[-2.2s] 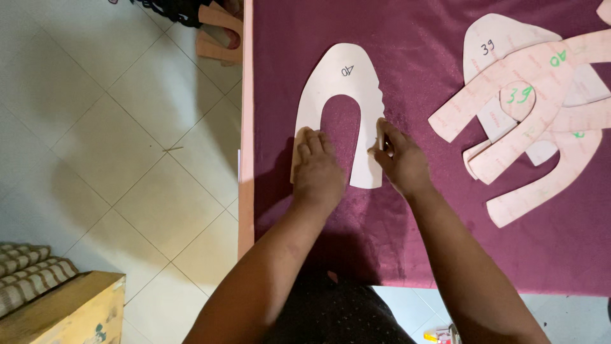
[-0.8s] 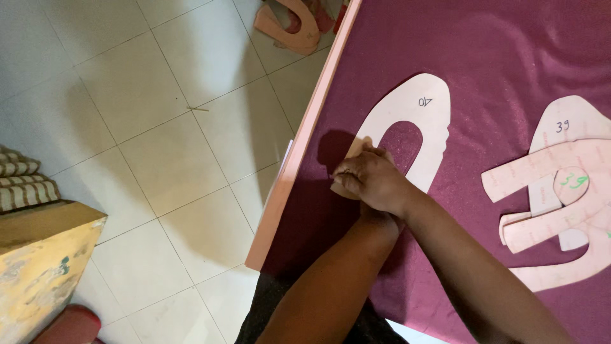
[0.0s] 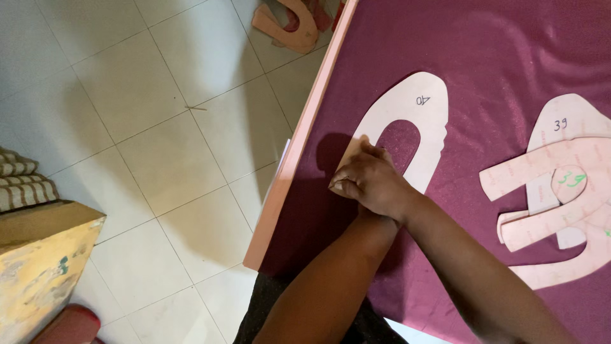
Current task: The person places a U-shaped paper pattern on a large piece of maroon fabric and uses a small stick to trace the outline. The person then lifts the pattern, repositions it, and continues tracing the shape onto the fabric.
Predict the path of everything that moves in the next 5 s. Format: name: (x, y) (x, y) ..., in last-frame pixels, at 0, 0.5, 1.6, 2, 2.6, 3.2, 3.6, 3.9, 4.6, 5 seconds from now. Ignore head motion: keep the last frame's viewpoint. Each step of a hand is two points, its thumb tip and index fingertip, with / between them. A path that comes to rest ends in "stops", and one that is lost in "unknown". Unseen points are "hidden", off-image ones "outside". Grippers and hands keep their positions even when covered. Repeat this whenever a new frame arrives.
small thin wooden stick: (336, 184) (352, 151) (384, 97) (405, 82) (448, 84) (412, 79) (419, 74) (428, 80) (444, 113) (444, 124)
left hand: (383, 176)/(377, 139) (382, 180)/(382, 134) (382, 190)/(408, 126) (374, 189)/(408, 124) (386, 171)/(405, 127) (384, 172)/(419, 112) (387, 167)/(420, 109) (387, 172)/(420, 109) (384, 166)/(419, 110) (377, 164)/(418, 109)
right hand: (333, 184)/(329, 180) (352, 140)/(352, 137) (386, 86)/(386, 86) (404, 71)/(404, 73) (469, 69)/(464, 70) (411, 77)/(409, 76) (419, 68)/(420, 73) (430, 76)/(429, 78) (447, 112)/(446, 118) (445, 129)/(444, 126)

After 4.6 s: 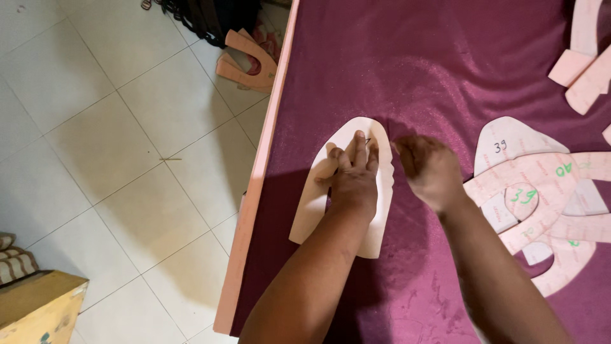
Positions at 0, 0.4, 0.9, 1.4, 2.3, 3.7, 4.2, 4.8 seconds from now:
small thin wooden stick: (397, 144) (399, 156) (396, 145) (405, 160) (406, 174) (398, 191) (405, 165) (405, 174)
right hand: (399, 144)/(400, 148) (400, 160)/(399, 157) (400, 148)/(399, 145) (399, 161)/(397, 157) (399, 173)/(399, 168) (398, 192)/(397, 187) (400, 164)/(397, 164) (399, 174)/(398, 171)

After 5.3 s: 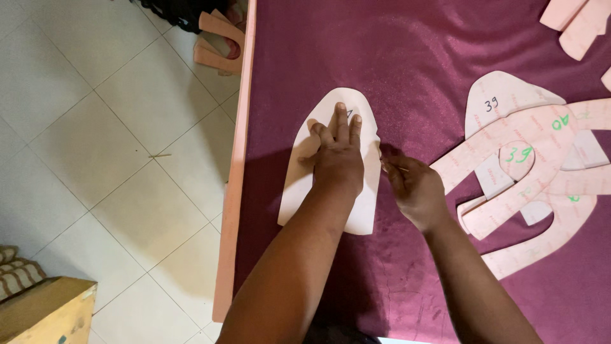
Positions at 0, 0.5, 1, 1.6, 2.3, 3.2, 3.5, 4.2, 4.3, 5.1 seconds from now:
small thin wooden stick: (393, 166) (389, 211) (389, 176) (383, 218) (388, 229) (376, 236) (349, 235) (355, 236) (346, 237) (371, 241)
left hand: (337, 178)/(357, 115) (334, 179)/(356, 112) (351, 189)/(360, 130) (341, 212)/(366, 149) stops
right hand: (387, 167)/(389, 161) (379, 209)/(379, 206) (384, 177)/(384, 172) (379, 219)/(378, 216) (379, 231)/(381, 225) (371, 239)/(371, 232) (351, 243)/(347, 232) (352, 241)/(351, 236) (347, 246)/(345, 236) (368, 243)/(367, 236)

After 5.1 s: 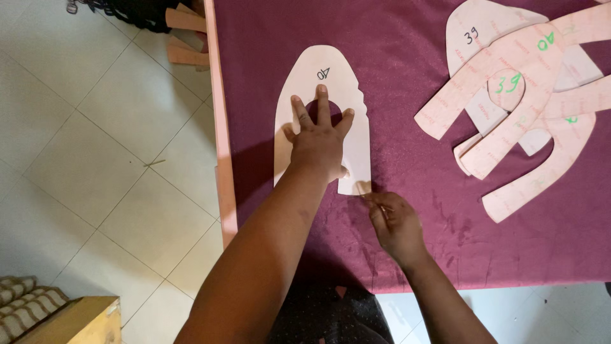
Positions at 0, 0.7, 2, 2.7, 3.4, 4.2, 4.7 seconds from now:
small thin wooden stick: (375, 204) (388, 193) (363, 205) (350, 188) (353, 175) (354, 111) (354, 101)
left hand: (340, 176)/(352, 106) (340, 177)/(352, 107) (339, 176)/(354, 107) (341, 161)/(353, 110) (304, 121)/(327, 90) (290, 125)/(310, 91) (278, 127)/(312, 93)
right hand: (372, 206)/(370, 200) (381, 195)/(380, 187) (353, 205)/(352, 198) (347, 191)/(345, 184) (347, 176)/(347, 171) (351, 116)/(353, 111) (348, 101)/(348, 98)

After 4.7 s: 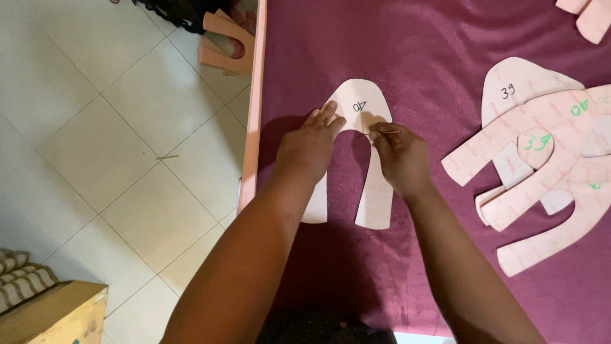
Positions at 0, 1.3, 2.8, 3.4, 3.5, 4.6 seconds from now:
small thin wooden stick: (380, 134) (349, 133) (389, 139) (385, 174) (383, 179) (342, 213)
left hand: (301, 147)/(339, 119) (316, 135)/(338, 113) (317, 141)/(333, 123) (319, 145)/(333, 125) (320, 147)/(329, 133) (314, 194)/(333, 132)
right hand: (374, 133)/(374, 129) (344, 135)/(343, 129) (380, 143)/(381, 138) (376, 181)/(377, 175) (376, 183)/(375, 178) (338, 218)/(335, 208)

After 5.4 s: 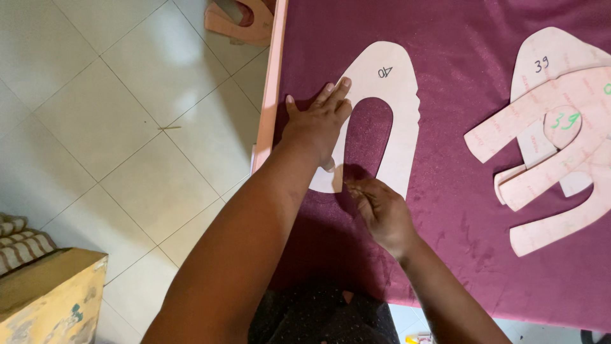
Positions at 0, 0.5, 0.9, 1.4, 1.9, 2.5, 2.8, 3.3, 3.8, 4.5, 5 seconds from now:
pale U-shaped paper pattern with black 40: (378, 83) (378, 83) (378, 83) (378, 83) (378, 83) (378, 83) (378, 83) (484, 159) (490, 198) (340, 272) (315, 299)
small thin wooden stick: (356, 189) (344, 195) (338, 199) (324, 198) (335, 199) (334, 198) (421, 164) (487, 231) (504, 257) (459, 229) hidden
pink U-shaped paper pattern with green number: (601, 191) (601, 191) (601, 191) (601, 191) (601, 191) (601, 191) (601, 191) (601, 191) (601, 191) (601, 191) outside
left hand: (326, 171)/(349, 102) (326, 170)/(350, 101) (327, 170)/(351, 103) (328, 170)/(351, 103) (328, 170)/(352, 103) (326, 168)/(348, 103) (325, 166)/(348, 98) (306, 227)/(301, 197) (282, 226)/(276, 203) (318, 264)/(311, 234) (290, 303)/(284, 276)
right hand: (357, 199)/(351, 189) (343, 203)/(339, 192) (338, 206)/(332, 196) (328, 204)/(323, 195) (330, 204)/(325, 194) (334, 204)/(333, 195) (415, 171)/(412, 157) (480, 231)/(484, 233) (482, 255)/(482, 255) (453, 235)/(454, 213) (535, 171)/(544, 152)

